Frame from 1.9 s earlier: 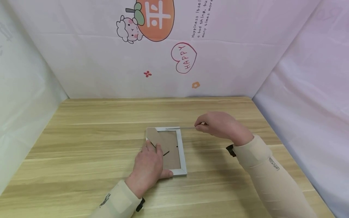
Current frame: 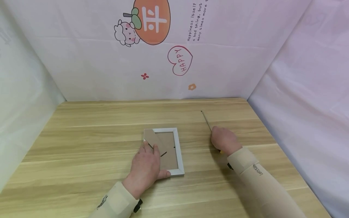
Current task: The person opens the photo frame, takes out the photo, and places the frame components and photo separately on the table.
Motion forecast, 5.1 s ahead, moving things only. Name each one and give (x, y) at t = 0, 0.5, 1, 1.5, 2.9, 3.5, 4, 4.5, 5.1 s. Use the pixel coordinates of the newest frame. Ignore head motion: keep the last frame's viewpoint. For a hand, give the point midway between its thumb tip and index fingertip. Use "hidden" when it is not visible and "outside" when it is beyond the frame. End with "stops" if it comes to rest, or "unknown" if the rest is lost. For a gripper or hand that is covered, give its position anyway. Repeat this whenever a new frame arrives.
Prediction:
left hand: (165, 160) (165, 159) (158, 161) (154, 165) (158, 169) (161, 171) (158, 170) (160, 158) (161, 157)
right hand: (220, 136) (214, 135) (189, 142) (182, 147) (181, 145) (181, 142) (177, 137) (172, 137) (171, 139)

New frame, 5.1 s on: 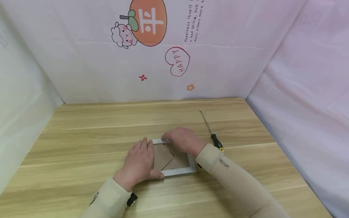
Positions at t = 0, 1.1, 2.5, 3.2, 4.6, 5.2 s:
light grey photo frame: (166, 157) (161, 151) (166, 150) (169, 148) (167, 145) (163, 144)
brown backing board with stand: (167, 157) (161, 150) (166, 150) (167, 147) (167, 143) (163, 143)
left hand: (160, 158) (156, 156) (158, 168) (161, 164) (157, 140) (162, 133)
right hand: (169, 140) (175, 161) (183, 145) (184, 140) (176, 134) (170, 130)

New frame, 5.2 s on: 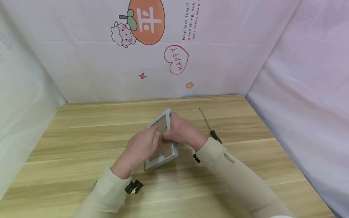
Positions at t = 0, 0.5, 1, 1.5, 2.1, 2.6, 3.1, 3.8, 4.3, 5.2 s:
light grey photo frame: (162, 140) (159, 140) (157, 139) (152, 135) (139, 140) (143, 140) (156, 139) (162, 139) stops
photo with plant illustration: hidden hidden hidden hidden hidden (144, 139) (157, 139) (162, 138) stops
left hand: (162, 129) (149, 123) (158, 137) (161, 135) (136, 131) (139, 134) (147, 134) (153, 139) stops
right hand: (169, 126) (170, 127) (167, 127) (157, 125) (151, 122) (167, 133) (178, 135) (169, 138) (170, 140) (176, 140)

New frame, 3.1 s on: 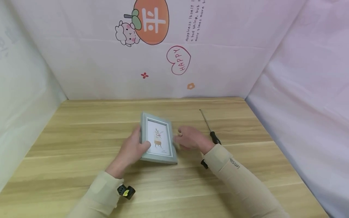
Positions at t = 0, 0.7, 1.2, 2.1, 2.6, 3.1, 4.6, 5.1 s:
light grey photo frame: (158, 138) (163, 138) (163, 138) (164, 139) (163, 139) (164, 139) (146, 132) (115, 131)
left hand: (149, 134) (154, 139) (152, 141) (153, 140) (154, 140) (153, 140) (132, 140) (102, 140)
right hand: (179, 135) (170, 138) (172, 140) (177, 140) (180, 140) (181, 140) (169, 129) (175, 134)

